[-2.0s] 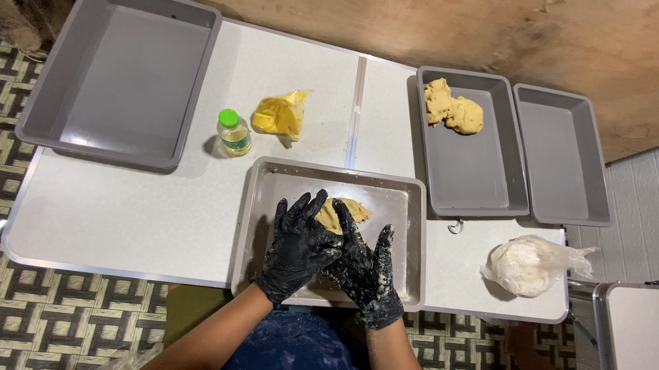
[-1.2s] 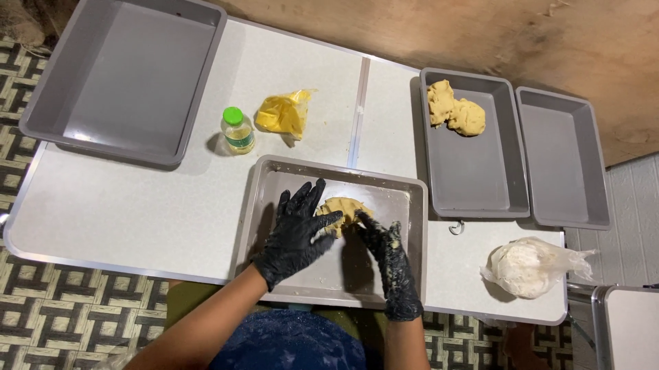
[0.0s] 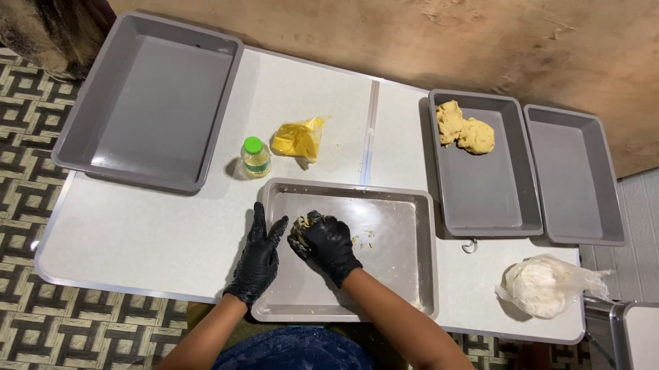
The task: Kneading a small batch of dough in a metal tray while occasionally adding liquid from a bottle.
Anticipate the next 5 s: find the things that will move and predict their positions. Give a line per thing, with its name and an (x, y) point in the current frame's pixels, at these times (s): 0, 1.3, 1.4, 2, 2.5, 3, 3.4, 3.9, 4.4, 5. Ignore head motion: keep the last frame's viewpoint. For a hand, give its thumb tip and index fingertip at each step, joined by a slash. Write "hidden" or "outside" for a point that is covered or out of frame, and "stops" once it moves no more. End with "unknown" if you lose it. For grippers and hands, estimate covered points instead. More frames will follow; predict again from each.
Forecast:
small lump of yellow dough: (309, 229) (339, 231) (317, 226) (355, 209) (348, 237) (294, 232) (324, 268) (385, 219) (315, 205) (288, 244)
left hand: (270, 252)/(284, 214) (266, 249)/(280, 221) (266, 250)/(280, 221) (269, 251)/(279, 223) (269, 250)/(280, 224) (269, 249)/(272, 216) (270, 249)/(273, 216) (271, 253)/(280, 220) (274, 259)/(283, 222) (272, 248)/(269, 221)
right hand: (293, 242)/(297, 225) (319, 259)/(324, 223) (295, 248)/(302, 218) (343, 216)/(348, 200) (378, 233)/(375, 216) (281, 242)/(281, 228) (316, 267)/(324, 267) (379, 212)/(381, 214) (304, 202)/(315, 206) (279, 250)/(281, 242)

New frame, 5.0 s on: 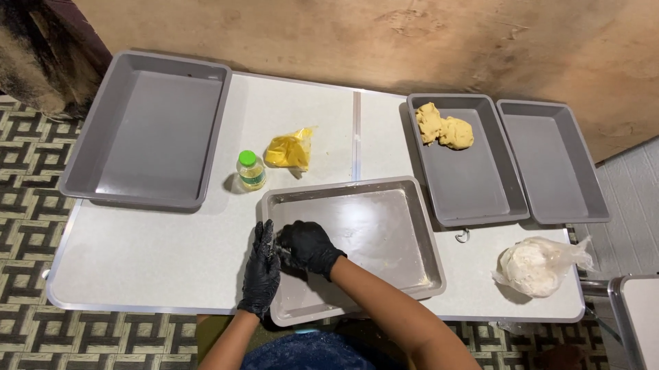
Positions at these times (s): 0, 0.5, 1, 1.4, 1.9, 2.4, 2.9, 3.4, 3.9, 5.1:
small lump of yellow dough: (288, 248) (307, 288) (395, 264) (354, 264) (408, 256) (343, 271) (329, 241) (296, 241) (290, 276) (291, 284)
left hand: (274, 252)/(268, 226) (278, 255)/(281, 221) (275, 254)/(280, 222) (275, 251)/(275, 222) (275, 251)/(278, 222) (277, 251)/(272, 220) (274, 250)/(273, 220) (273, 242)/(273, 216) (272, 241)/(274, 213) (276, 243)/(279, 216)
right hand: (281, 254)/(282, 247) (298, 297)/(303, 286) (391, 250)/(386, 245) (356, 268)/(357, 252) (397, 258)/(408, 242) (340, 286)/(347, 273) (315, 247)/(321, 230) (294, 249)/(300, 233) (287, 286)/(292, 271) (297, 295)/(300, 269)

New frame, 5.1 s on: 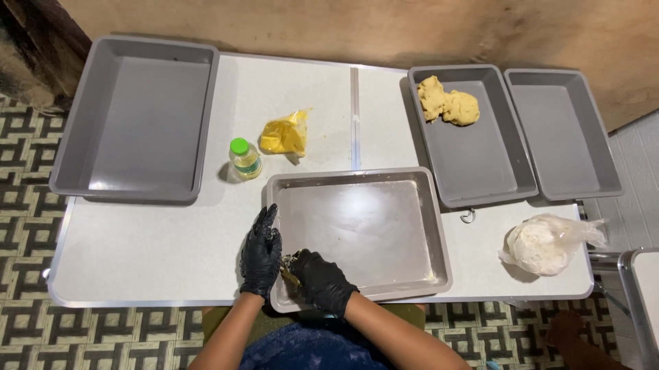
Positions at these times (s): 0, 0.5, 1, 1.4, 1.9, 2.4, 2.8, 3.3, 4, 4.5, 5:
small lump of yellow dough: (292, 271) (296, 202) (297, 266) (359, 231) (359, 230) (369, 218) (374, 202) (362, 204) (363, 208) (362, 209) (303, 250)
right hand: (299, 282)/(301, 256) (293, 216)/(297, 203) (294, 274)/(294, 266) (355, 234)/(354, 226) (357, 233)/(356, 227) (372, 215)/(368, 210) (379, 240)/(375, 226) (347, 206)/(360, 207) (356, 207)/(362, 208) (352, 209)/(360, 212) (298, 255)/(312, 247)

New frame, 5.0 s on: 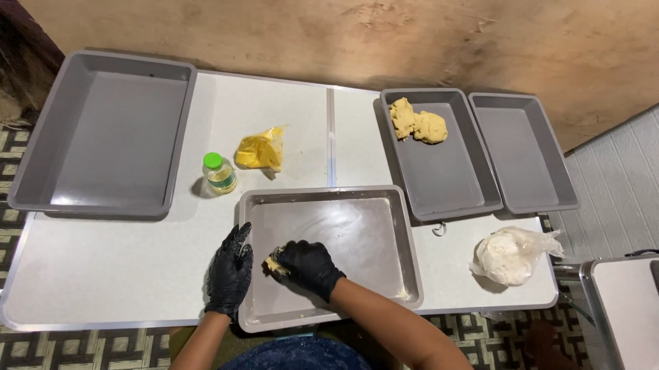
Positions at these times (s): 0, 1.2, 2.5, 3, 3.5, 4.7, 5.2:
small lump of yellow dough: (277, 265) (316, 224) (316, 232) (282, 243) (267, 265) (289, 284) (325, 229)
right hand: (271, 270)/(286, 262) (302, 231)/(321, 207) (335, 214)/(331, 202) (277, 252)/(279, 244) (267, 269)/(268, 264) (283, 272)/(276, 276) (309, 268)/(313, 232)

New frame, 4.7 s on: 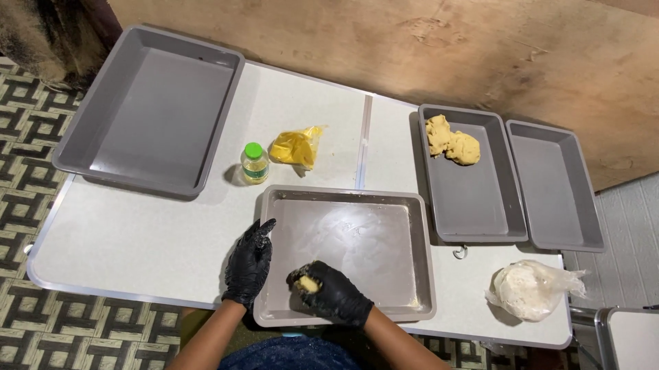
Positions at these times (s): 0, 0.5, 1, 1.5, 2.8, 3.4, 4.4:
small lump of yellow dough: (308, 283) (350, 233) (335, 234) (352, 221) (325, 230) (322, 229) (357, 237)
right hand: (304, 270)/(296, 272) (330, 270)/(338, 235) (316, 242)/(322, 228) (349, 207)/(350, 201) (307, 234)/(315, 234) (310, 236)/(313, 230) (363, 222)/(362, 216)

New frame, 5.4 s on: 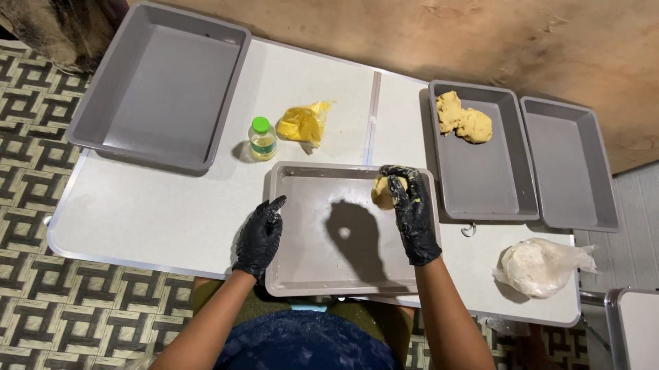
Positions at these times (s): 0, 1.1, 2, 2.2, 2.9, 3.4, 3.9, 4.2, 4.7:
small lump of yellow dough: (386, 191) (347, 194) (359, 203) (359, 205) (347, 192) (402, 176) (360, 200) (343, 202) (369, 188)
right hand: (389, 175)/(389, 167) (335, 196)/(342, 191) (377, 186)/(374, 186) (370, 182)/(374, 173) (331, 197)/(341, 195) (379, 192)/(398, 172) (384, 192)/(387, 180) (327, 217)/(333, 186) (356, 179)/(359, 171)

